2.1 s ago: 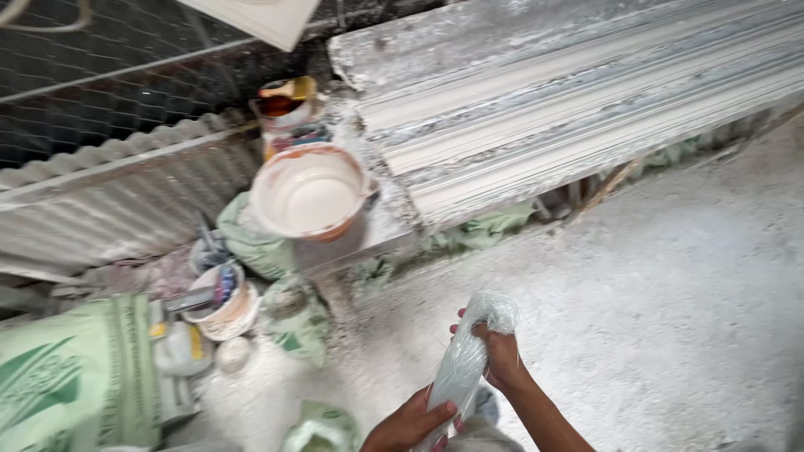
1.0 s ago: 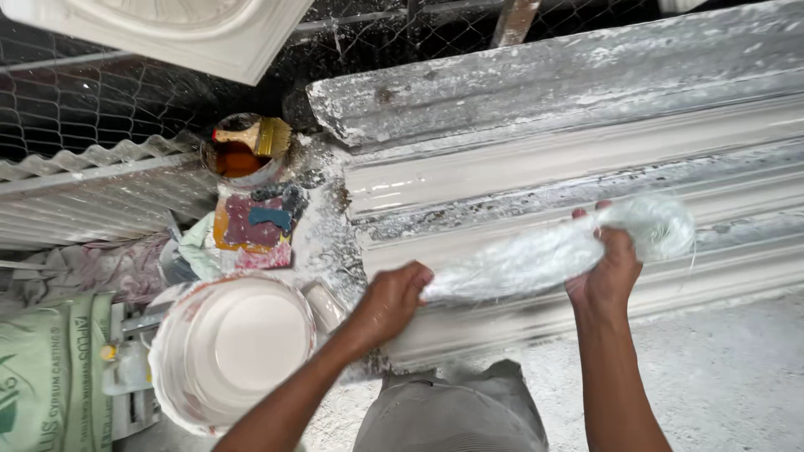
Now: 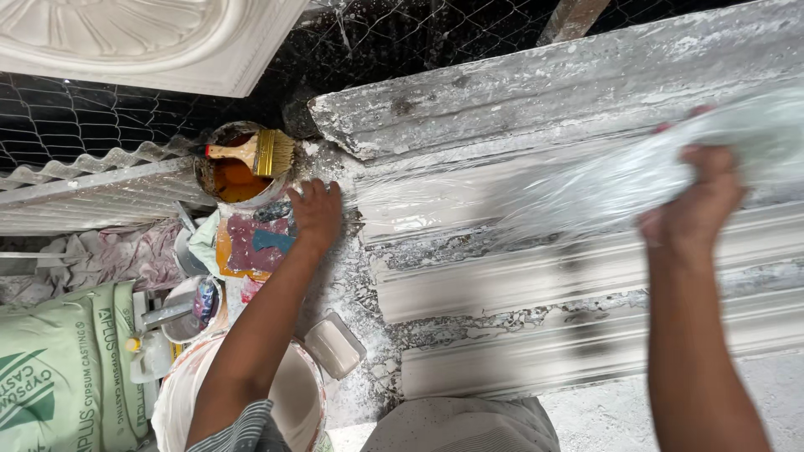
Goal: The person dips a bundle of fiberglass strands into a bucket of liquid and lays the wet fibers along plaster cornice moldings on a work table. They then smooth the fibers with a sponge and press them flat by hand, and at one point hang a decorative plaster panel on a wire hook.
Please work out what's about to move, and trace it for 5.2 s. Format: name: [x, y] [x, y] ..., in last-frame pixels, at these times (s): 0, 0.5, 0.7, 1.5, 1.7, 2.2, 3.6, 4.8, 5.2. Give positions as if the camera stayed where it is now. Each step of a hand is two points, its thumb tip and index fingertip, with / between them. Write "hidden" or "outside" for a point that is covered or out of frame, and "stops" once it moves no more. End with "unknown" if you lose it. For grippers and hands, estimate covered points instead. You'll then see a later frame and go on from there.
bundle of white fiberglass strands: [672, 157] [643, 131] [729, 116] [709, 135] [620, 178] outside outside outside outside
left hand: [333, 200]/[334, 179] [384, 204]/[384, 207] [349, 218]/[351, 211] [354, 212]/[346, 206] [413, 197]/[407, 178] [438, 194]/[431, 195] [484, 190]/[469, 189] [573, 184]/[571, 174] [733, 161]/[721, 164]
right hand: [689, 159]/[706, 121] [665, 116]/[672, 101] outside/[802, 81] [774, 114]/[777, 117] [643, 156]/[680, 142] outside outside outside outside

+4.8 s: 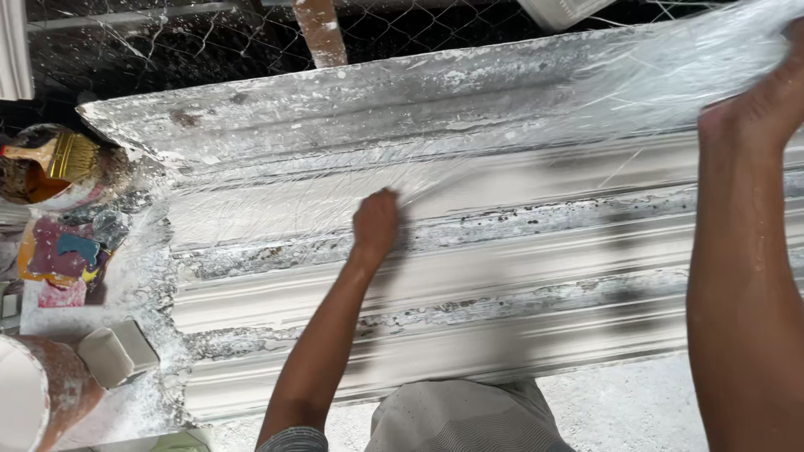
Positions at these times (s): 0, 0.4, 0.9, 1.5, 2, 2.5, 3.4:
bundle of white fiberglass strands: [697, 73] [599, 123] [624, 129] [688, 120] outside outside outside
left hand: [393, 202]/[396, 193] [498, 187]/[496, 189] [544, 175]/[524, 161] [530, 178]/[508, 165] [507, 172]/[481, 166] [571, 169]/[566, 170] [646, 156]/[621, 149]
right hand: [791, 24]/[773, 21] [606, 116]/[624, 90] [648, 113]/[650, 95] [711, 108]/[755, 103] outside outside outside

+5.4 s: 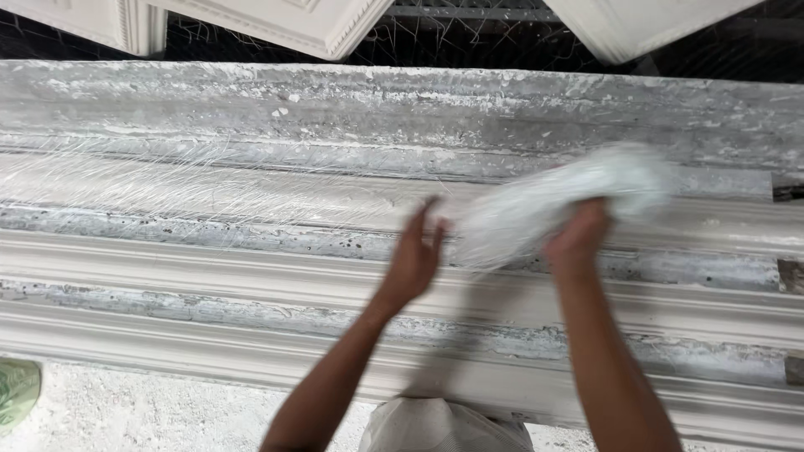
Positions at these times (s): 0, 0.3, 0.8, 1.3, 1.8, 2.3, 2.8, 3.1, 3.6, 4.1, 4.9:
bundle of white fiberglass strands: [565, 195] [651, 155] [720, 148] [795, 127] outside [670, 155] [785, 106] [759, 147] [564, 179] [699, 129] outside
left hand: [439, 222]/[432, 211] [430, 217]/[428, 221] [451, 205]/[446, 210] [478, 204]/[471, 216] [454, 214]/[449, 225] [468, 203]/[449, 174] [430, 200]/[427, 204] [389, 196]/[386, 195] [471, 217]/[469, 191] [302, 194]/[306, 191] [503, 209]/[481, 198]
right hand: [608, 177]/[586, 164] [664, 157]/[690, 143] [756, 135]/[796, 115] outside outside [763, 146]/[715, 141] outside outside [601, 175]/[573, 165] outside/[767, 60] outside

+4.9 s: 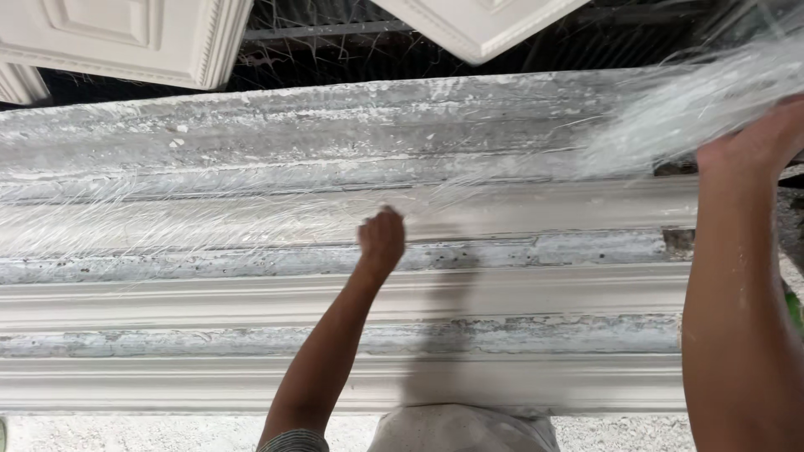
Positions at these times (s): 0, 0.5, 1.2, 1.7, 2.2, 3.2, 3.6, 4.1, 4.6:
bundle of white fiberglass strands: [703, 107] [716, 115] outside [772, 161] outside outside outside outside outside
left hand: [406, 213]/[386, 206] [496, 213]/[497, 215] [544, 208]/[534, 212] [653, 220]/[646, 225] [711, 201]/[683, 175] [779, 193]/[758, 206] [647, 209]/[622, 210] [768, 207]/[760, 213] [650, 204]/[632, 211]
right hand: outside/[775, 71] [761, 120]/[716, 118] outside outside/[766, 164] outside outside outside outside outside

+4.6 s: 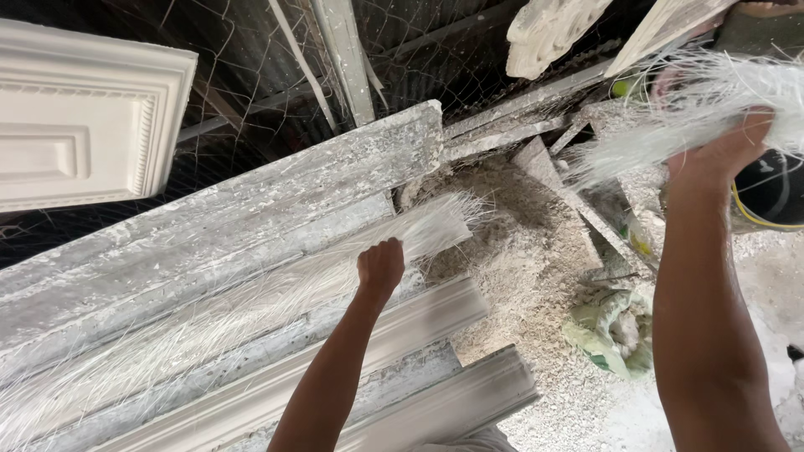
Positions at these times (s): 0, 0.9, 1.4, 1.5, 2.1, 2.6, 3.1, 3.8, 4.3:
bundle of white fiberglass strands: [697, 110] [456, 183] [475, 122] [466, 130] [282, 269] outside outside outside outside
left hand: [405, 240]/[395, 250] [353, 282]/[359, 277] [232, 313]/[225, 323] [220, 317]/[213, 326] outside outside outside outside outside
right hand: [773, 114]/[741, 87] [500, 168]/[479, 161] [524, 108]/[498, 92] [506, 117]/[480, 101] [290, 248]/[276, 211] outside outside outside outside

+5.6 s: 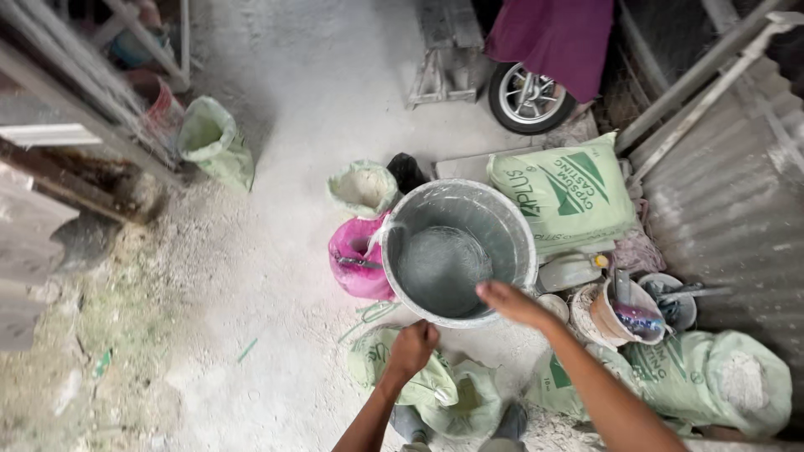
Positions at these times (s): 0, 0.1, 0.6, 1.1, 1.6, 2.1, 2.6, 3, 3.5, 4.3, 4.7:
left hand: [434, 326]/[429, 334] [463, 328]/[454, 336] outside outside outside outside outside outside outside outside outside
right hand: [477, 289]/[474, 290] [487, 326]/[479, 328] outside outside outside outside outside outside outside outside outside

